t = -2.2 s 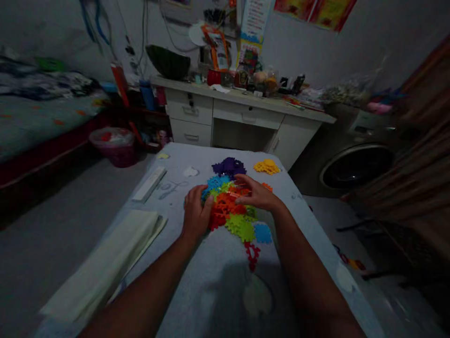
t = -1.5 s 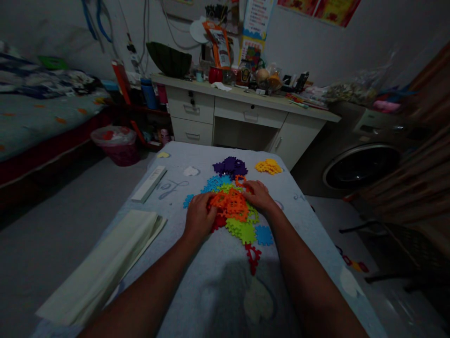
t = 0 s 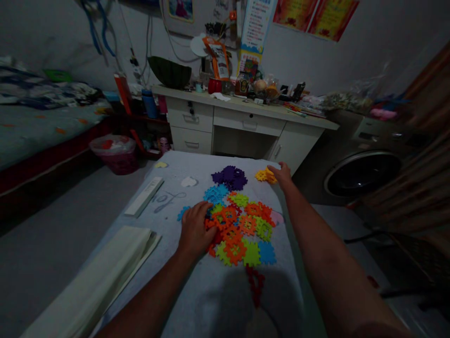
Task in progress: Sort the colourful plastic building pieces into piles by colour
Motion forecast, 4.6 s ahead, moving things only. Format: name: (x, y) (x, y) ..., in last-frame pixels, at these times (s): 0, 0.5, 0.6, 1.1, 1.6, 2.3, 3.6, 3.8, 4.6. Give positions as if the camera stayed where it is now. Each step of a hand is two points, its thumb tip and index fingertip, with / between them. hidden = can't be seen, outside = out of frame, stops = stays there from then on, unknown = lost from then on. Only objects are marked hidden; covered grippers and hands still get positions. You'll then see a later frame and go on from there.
pile of mixed-colour building pieces: (238, 225) (238, 225) (238, 225) (238, 225) (238, 226) (234, 225) (226, 231) stops
bunch of yellow building pieces: (266, 176) (264, 176) (264, 177) (244, 208) (238, 213) (233, 210) (227, 207) (227, 207) hidden
left hand: (211, 226)/(213, 207) (209, 225)/(212, 210) (210, 225)/(213, 210) (213, 224)/(213, 206) (223, 225)/(219, 212) (211, 213)/(211, 208) (203, 212)/(203, 202) (204, 211)/(204, 203) (211, 212)/(204, 200)
right hand: (268, 167)/(277, 164) (262, 178)/(264, 172) (264, 179)/(265, 172) (242, 202)/(243, 185) (253, 181)/(262, 174) (246, 200)/(244, 200) (220, 178)/(230, 167) (229, 181)/(233, 170) unknown

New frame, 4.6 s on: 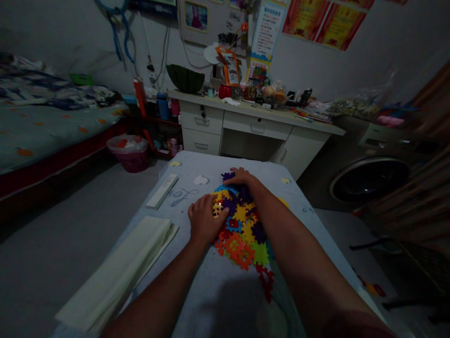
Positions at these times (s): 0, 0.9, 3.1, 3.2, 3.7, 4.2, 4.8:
left hand: (224, 208)/(216, 197) (226, 212)/(221, 197) (238, 211)/(229, 192) (243, 208)/(236, 190) (220, 196)/(221, 186) (234, 192)/(225, 185) (242, 207)/(241, 184)

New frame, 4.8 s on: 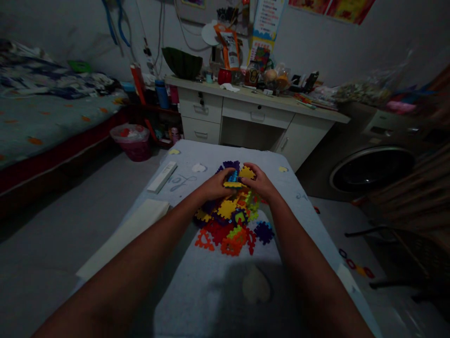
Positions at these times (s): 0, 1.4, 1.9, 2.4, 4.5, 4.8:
pile of mixed-colour building pieces: (232, 204) (232, 195) (232, 194) (229, 195) stops
left hand: (235, 192)/(236, 171) (234, 212)/(228, 180) (225, 192)/(218, 172) (226, 273)/(224, 216) (221, 204)/(208, 174) (226, 199)/(215, 170)
right hand: (241, 180)/(242, 166) (240, 209)/(244, 186) (248, 185)/(256, 173) (246, 263)/(245, 217) (231, 160)/(236, 158) (227, 166)/(229, 164)

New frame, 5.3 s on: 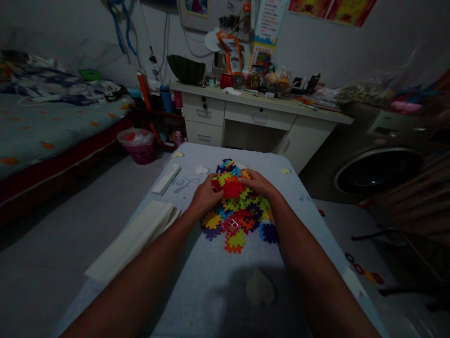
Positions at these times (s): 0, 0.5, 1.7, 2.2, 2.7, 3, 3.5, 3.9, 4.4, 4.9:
pile of mixed-colour building pieces: (234, 201) (235, 208) (227, 208) (232, 209) (233, 211) (235, 212) (235, 212) (231, 216) (231, 210) (235, 209)
left hand: (225, 191)/(218, 175) (220, 206)/(208, 184) (216, 200)/(212, 187) (214, 189)/(208, 179) (218, 176)/(210, 174) (225, 188)/(218, 175) (227, 197)/(230, 190) (230, 207)/(232, 192) (215, 243)/(211, 201) (228, 220)/(219, 187)
right hand: (237, 180)/(236, 175) (258, 186)/(260, 181) unknown

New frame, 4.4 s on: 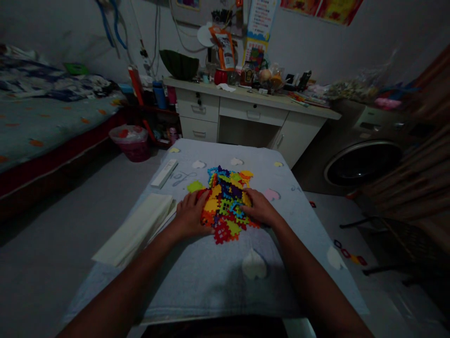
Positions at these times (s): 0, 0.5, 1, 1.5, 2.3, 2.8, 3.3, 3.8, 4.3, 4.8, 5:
pile of mixed-colour building pieces: (227, 201) (231, 199) (230, 201) (229, 195) (227, 195) (224, 194) (227, 196) (227, 191) (227, 188) (227, 194) (227, 195)
orange square window piece: hidden hidden hidden hidden (220, 244) (220, 244) (221, 231) (217, 222) (222, 215) stops
left hand: (213, 230)/(208, 193) (225, 210)/(216, 179) (221, 241)/(211, 196) (235, 234)/(228, 195) (210, 178)/(203, 176) (206, 177)/(206, 173) (210, 179)/(205, 174) (213, 176)/(212, 172) (204, 168)/(208, 169) (212, 177)/(210, 172) (213, 178)/(211, 174)
right hand: (243, 208)/(242, 190) (238, 190)/(239, 173) (260, 223)/(262, 200) (248, 203)/(246, 190) (248, 179)/(247, 178) (232, 204)/(236, 185) (216, 246)/(217, 222) (217, 218)/(213, 217) (217, 217)/(218, 202) (253, 175)/(247, 168) (252, 174)/(248, 171)

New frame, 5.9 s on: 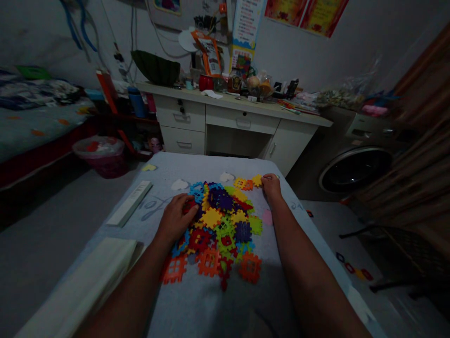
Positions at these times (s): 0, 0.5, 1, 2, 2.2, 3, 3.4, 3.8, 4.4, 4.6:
small yellow building piece: (258, 180) (262, 176) (261, 176) (264, 173) stops
right hand: (261, 178)/(263, 176) (265, 180)/(262, 178) (262, 181)/(260, 177) (259, 183)/(258, 179) (259, 183)/(259, 179) (259, 180)/(262, 177) (259, 180)/(262, 176) (259, 180)/(263, 177) (260, 180)/(263, 176) (253, 184)/(252, 178)

